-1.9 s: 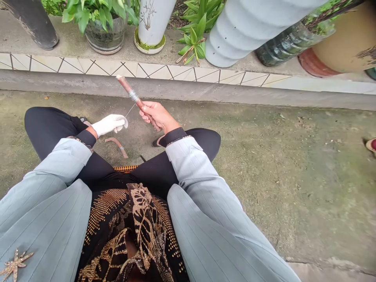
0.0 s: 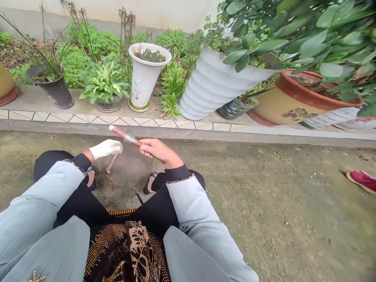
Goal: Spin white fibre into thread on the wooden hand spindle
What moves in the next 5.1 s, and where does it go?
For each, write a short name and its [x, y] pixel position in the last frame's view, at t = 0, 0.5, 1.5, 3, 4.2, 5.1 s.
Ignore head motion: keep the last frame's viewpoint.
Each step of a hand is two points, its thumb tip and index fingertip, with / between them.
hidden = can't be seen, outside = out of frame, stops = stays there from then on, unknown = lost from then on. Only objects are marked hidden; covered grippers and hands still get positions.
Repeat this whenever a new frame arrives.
wooden hand spindle wound with thread: [130, 139] [128, 147] [128, 163] [138, 134] [129, 163] [134, 144]
left hand: [123, 148]/[121, 152] [124, 156]/[120, 160] [122, 155]/[120, 156] [125, 154]/[124, 158] [124, 158]/[121, 161] [124, 157]/[122, 161]
right hand: [139, 148]/[135, 148] [135, 152]/[136, 153] [136, 165]/[137, 167] [145, 142]/[143, 143] [137, 166]/[138, 167] [140, 151]/[140, 150]

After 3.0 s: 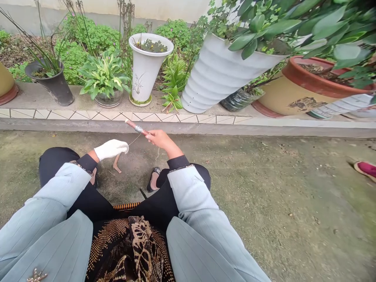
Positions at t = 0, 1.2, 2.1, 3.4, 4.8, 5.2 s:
wooden hand spindle wound with thread: [140, 129] [131, 159] [136, 140] [126, 160] [143, 129] [131, 165]
right hand: [147, 137]/[145, 138] [140, 161]/[140, 162] [142, 146]/[142, 146] [138, 163]/[131, 162] [148, 137]/[145, 135] [140, 165]/[139, 166]

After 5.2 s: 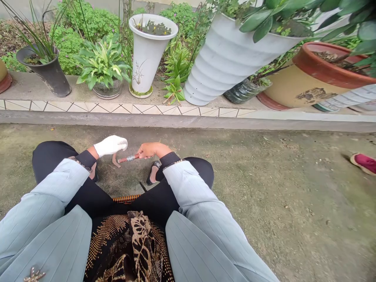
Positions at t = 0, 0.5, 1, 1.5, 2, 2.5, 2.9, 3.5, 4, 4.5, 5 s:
wooden hand spindle wound with thread: [131, 158] [149, 113] [128, 165] [144, 121] [130, 158] [150, 115] [133, 160] [144, 121] [120, 156] [139, 121] [136, 119]
left hand: [126, 145]/[123, 150] [127, 141]/[126, 146] [122, 143]/[120, 146] [129, 145]/[126, 150] [123, 139]/[121, 143] [132, 146]/[129, 151] [123, 141]/[122, 144] [128, 147]/[125, 149] [120, 133]/[118, 136] [119, 137]/[119, 139] [121, 133]/[120, 139]
right hand: [140, 158]/[139, 160] [152, 123]/[148, 120] [139, 164]/[136, 164] [149, 128]/[147, 129] [141, 159]/[138, 159] [151, 123]/[150, 126] [144, 161]/[140, 161] [149, 129]/[146, 129] [136, 157]/[126, 156] [147, 127]/[145, 128] [143, 128]/[136, 128]

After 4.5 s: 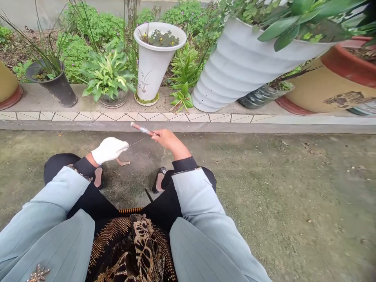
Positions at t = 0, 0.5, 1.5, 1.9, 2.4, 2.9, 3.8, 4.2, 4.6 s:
wooden hand spindle wound with thread: [145, 131] [141, 133] [158, 119] [144, 142] [146, 126] [136, 170] [138, 164] [150, 128] [138, 161]
left hand: [124, 149]/[124, 150] [126, 146]/[125, 151] [131, 148]/[128, 153] [131, 151]/[128, 155] [133, 148]/[131, 153] [134, 159]/[130, 162] [134, 157]/[130, 161] [135, 151]/[133, 156] [132, 151]/[129, 154]
right hand: [153, 137]/[151, 138] [148, 144]/[142, 141] [161, 131]/[155, 126] [151, 148]/[150, 149] [152, 135]/[148, 133] [148, 169]/[144, 169] [149, 165]/[146, 166] [156, 136]/[153, 135] [149, 163]/[146, 164]

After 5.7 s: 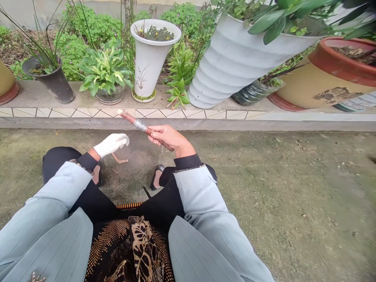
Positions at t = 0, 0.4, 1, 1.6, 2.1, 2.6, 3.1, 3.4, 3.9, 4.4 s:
wooden hand spindle wound with thread: [142, 126] [141, 137] [149, 118] [133, 167] [153, 121] [132, 164] [142, 143] [135, 160] [147, 130] [136, 143]
left hand: [128, 141]/[127, 146] [131, 149]/[129, 150] [131, 144]/[129, 148] [128, 150]/[129, 151] [134, 152]/[133, 153] [124, 139]/[124, 140] [130, 149]/[130, 149] [130, 144]/[130, 146] [133, 150]/[132, 151] [128, 143]/[127, 146]
right hand: [148, 136]/[141, 133] [148, 143]/[147, 145] [154, 127]/[150, 126] [147, 166]/[140, 166] [155, 129]/[154, 129] [146, 165]/[138, 164] [151, 149]/[149, 149] [149, 159]/[141, 157] [154, 138]/[151, 137] [147, 151]/[139, 147]

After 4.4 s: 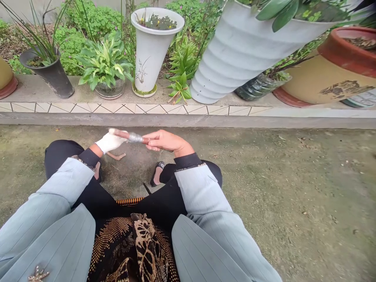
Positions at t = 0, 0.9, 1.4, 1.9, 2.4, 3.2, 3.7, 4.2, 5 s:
wooden hand spindle wound with thread: [136, 138] [147, 128] [140, 137] [152, 117] [139, 152] [137, 148] [139, 125] [136, 139] [140, 127]
left hand: [127, 138]/[127, 142] [132, 140]/[131, 144] [134, 148]/[131, 151] [137, 143]/[136, 148] [136, 152]/[131, 156] [131, 142]/[129, 146] [134, 147]/[133, 151] [133, 145]/[131, 150] [127, 141]/[129, 139]
right hand: [147, 145]/[139, 142] [154, 138]/[146, 135] [148, 142]/[146, 143] [157, 129]/[152, 129] [146, 153]/[144, 154] [148, 152]/[144, 152] [145, 134]/[142, 131] [145, 149]/[136, 145] [144, 135]/[139, 129]

